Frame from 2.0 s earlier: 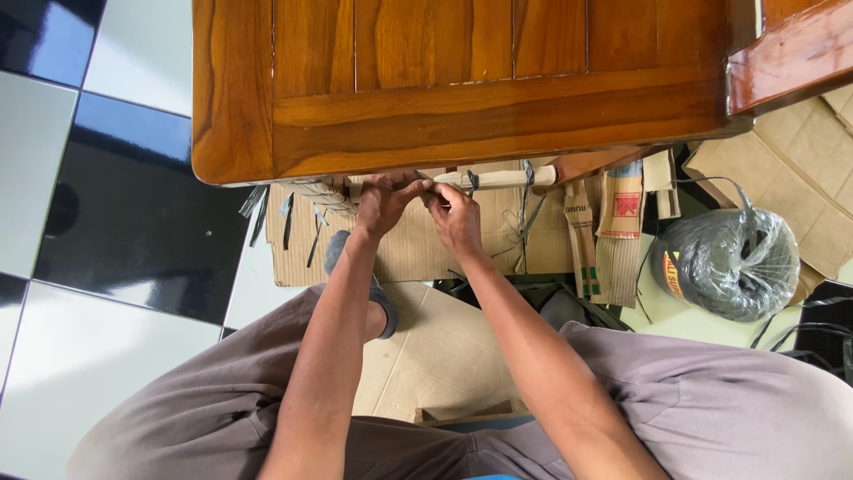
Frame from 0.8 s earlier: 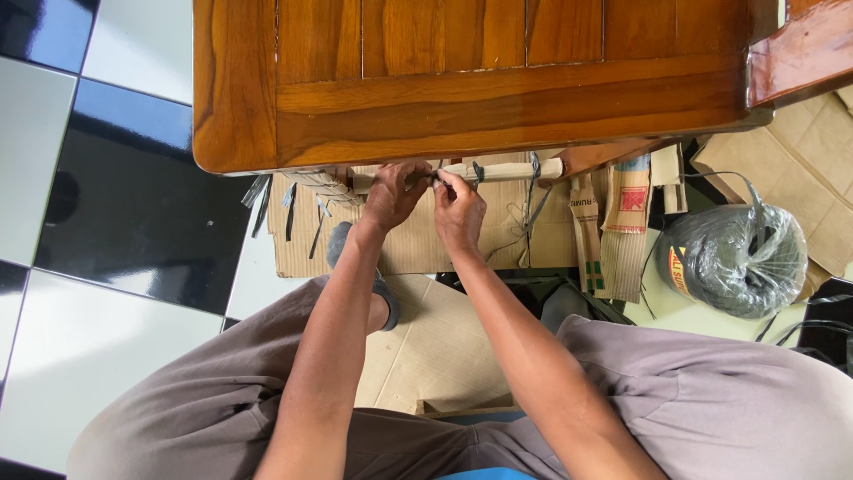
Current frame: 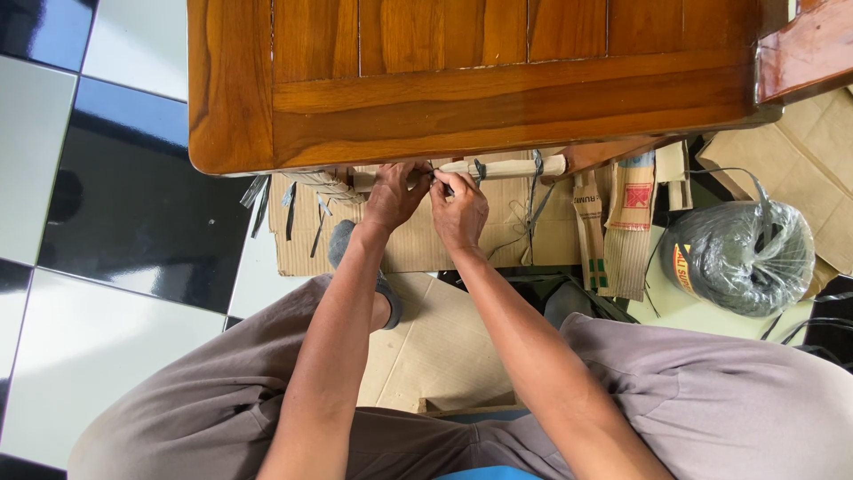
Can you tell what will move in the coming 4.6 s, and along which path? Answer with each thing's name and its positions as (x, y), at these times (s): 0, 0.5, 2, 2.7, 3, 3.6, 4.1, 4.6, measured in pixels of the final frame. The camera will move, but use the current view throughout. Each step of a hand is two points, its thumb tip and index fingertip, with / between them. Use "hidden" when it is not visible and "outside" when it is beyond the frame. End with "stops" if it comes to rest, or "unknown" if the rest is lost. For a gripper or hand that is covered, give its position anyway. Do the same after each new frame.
short black plastic tie: hidden hidden hidden hidden (486, 262) (468, 235) (458, 256) (451, 262)
left hand: (428, 182)/(428, 175) (426, 179)/(426, 173) (430, 169)/(427, 172) (445, 188)/(428, 153) (454, 191)/(430, 151) (464, 231)/(466, 235) (462, 252)/(463, 251) (437, 247)/(434, 247)
right hand: (437, 182)/(434, 175) (437, 181)/(434, 174) (442, 210)/(440, 210) (466, 243)/(467, 242) (513, 247)/(517, 229) (465, 249)/(459, 243) (467, 233)/(468, 225) (443, 243)/(443, 234)

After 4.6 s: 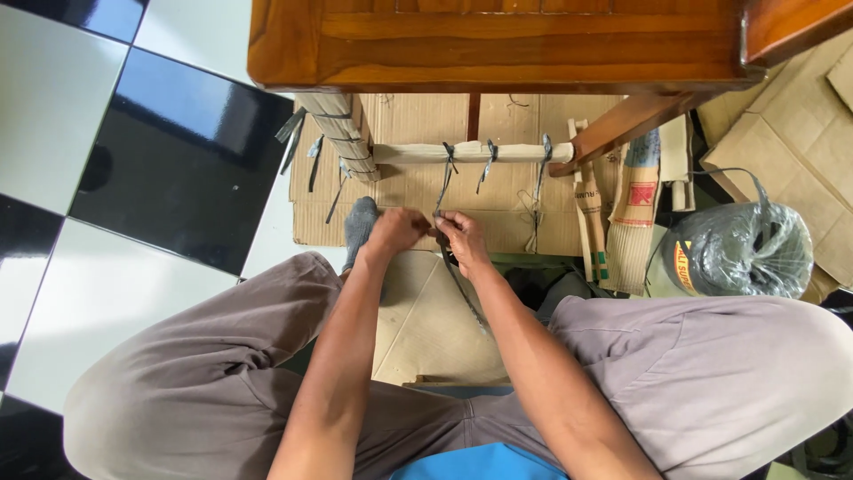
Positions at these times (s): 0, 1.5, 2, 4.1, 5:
short black plastic tie: (443, 243) (406, 216) (389, 182) (390, 171) (384, 167)
left hand: (430, 229)/(428, 229) (394, 158)/(392, 160) (381, 166)/(385, 159) (390, 173)/(388, 171) (388, 176)/(383, 176)
right hand: (435, 222)/(436, 216) (396, 173)/(400, 178) (392, 180)/(392, 182) (390, 185)/(387, 184) (389, 193)/(386, 195)

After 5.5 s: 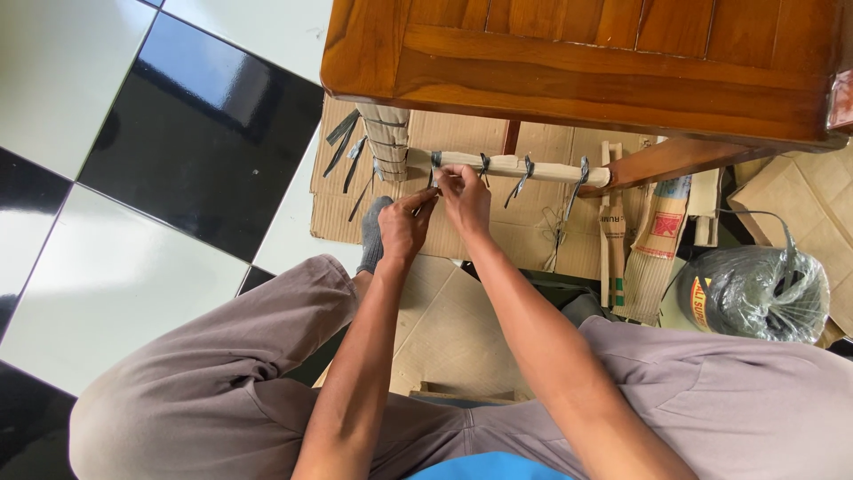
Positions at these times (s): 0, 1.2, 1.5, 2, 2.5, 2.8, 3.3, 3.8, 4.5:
left hand: (432, 200)/(437, 191) (422, 172)/(421, 179) (405, 166)/(427, 177) (414, 169)/(425, 176) (417, 192)/(424, 178) (426, 173)/(430, 182) (428, 153)/(437, 154) (427, 153)/(434, 152) (429, 177)/(429, 171)
right hand: (435, 175)/(440, 179) (427, 181)/(423, 179) (433, 177)/(424, 183) (431, 176)/(432, 183) (434, 181)/(429, 187) (438, 178)/(433, 180) (444, 205)/(442, 209) (444, 214)/(441, 217) (446, 200)/(442, 184)

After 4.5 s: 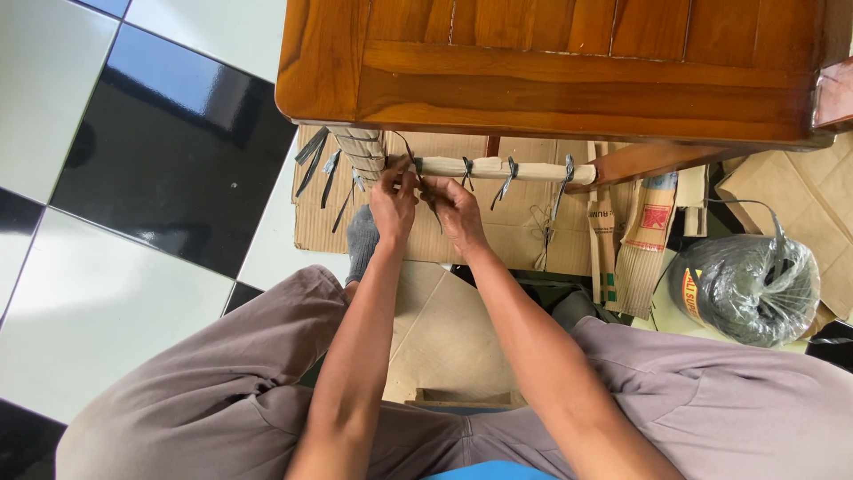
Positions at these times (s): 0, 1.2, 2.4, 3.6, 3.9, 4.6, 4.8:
short black plastic tie: (417, 173) (417, 163) (419, 165) (421, 177) (424, 164) (445, 175) (445, 175)
left hand: (409, 172)/(409, 165) (410, 176)/(409, 177) (411, 171)/(409, 177) (413, 158)/(409, 163) (432, 172)/(410, 147) (475, 221)/(470, 221) (504, 228)/(503, 229)
right hand: (427, 194)/(422, 177) (416, 164)/(420, 166) (425, 181)/(417, 175) (423, 213)/(425, 212) (441, 227)/(442, 227) (531, 254)/(525, 254) (560, 253)/(551, 254)

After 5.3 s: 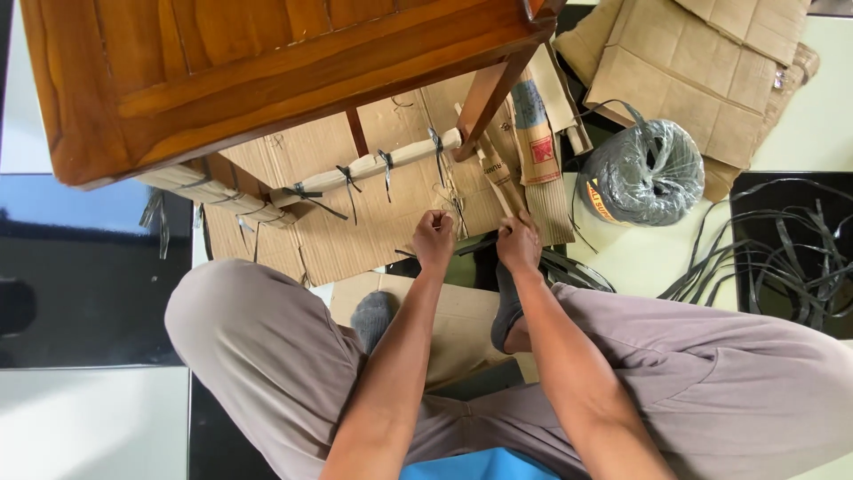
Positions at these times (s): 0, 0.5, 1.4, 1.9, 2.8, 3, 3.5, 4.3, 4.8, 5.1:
varnished wooden chair: (300, 69) (300, 69) (286, 71) (244, 39) (263, 37) (239, 55) stops
narrow printed cardboard strip: (497, 171) (539, 134) (540, 146) (542, 160) (542, 160) (542, 160) (552, 141) (550, 156) stops
short black plastic tie: hidden hidden hidden hidden hidden (429, 249) (458, 240) (459, 154) (484, 191) (486, 181)
left hand: (444, 216)/(448, 216) (464, 219)/(467, 220) (351, 165)/(309, 152) (175, 72)/(168, 72) (362, 136)/(350, 126) (397, 177)/(392, 173) (433, 249)/(435, 240) (447, 165)/(447, 159) (479, 220)/(475, 213) (483, 205)/(479, 201)
right hand: (507, 223)/(506, 216) (532, 223)/(530, 211) (565, 23)/(538, 5) (505, 22)/outside (325, 75)/(357, 22) (381, 104)/(389, 73) (549, 188)/(548, 185) (529, 233)/(528, 228) (493, 209)/(494, 208) (485, 250)/(488, 242)

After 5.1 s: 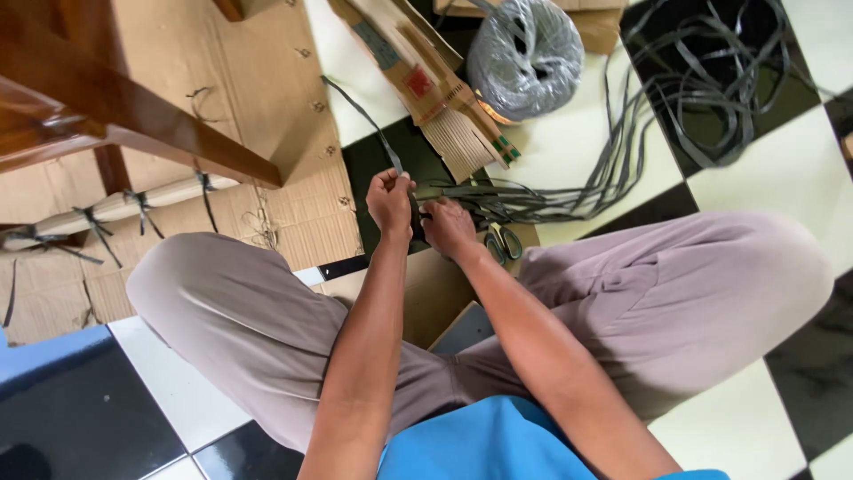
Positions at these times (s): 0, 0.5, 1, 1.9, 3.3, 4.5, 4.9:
short black plastic tie: (392, 155) (388, 148) (393, 145) (415, 150) (410, 149) (349, 158) (345, 154)
short black plastic tie: hidden hidden (436, 134) (406, 135) (387, 120) (343, 119) (332, 121)
bundle of long black plastic strips: (653, 107) (647, 111) (650, 105) (666, 115) (665, 128) (661, 100) (661, 100)
left hand: (404, 176)/(398, 174) (400, 173)/(396, 169) (401, 170)/(397, 167) (426, 180)/(424, 178) (410, 161)/(423, 156) (377, 187)/(383, 173) (372, 183)/(377, 170)
right hand: (426, 219)/(427, 209) (512, 217)/(504, 183) (532, 152)/(536, 142) (500, 174)/(501, 166) (540, 186)/(541, 174) (467, 73)/(466, 63) (463, 36)/(454, 25)

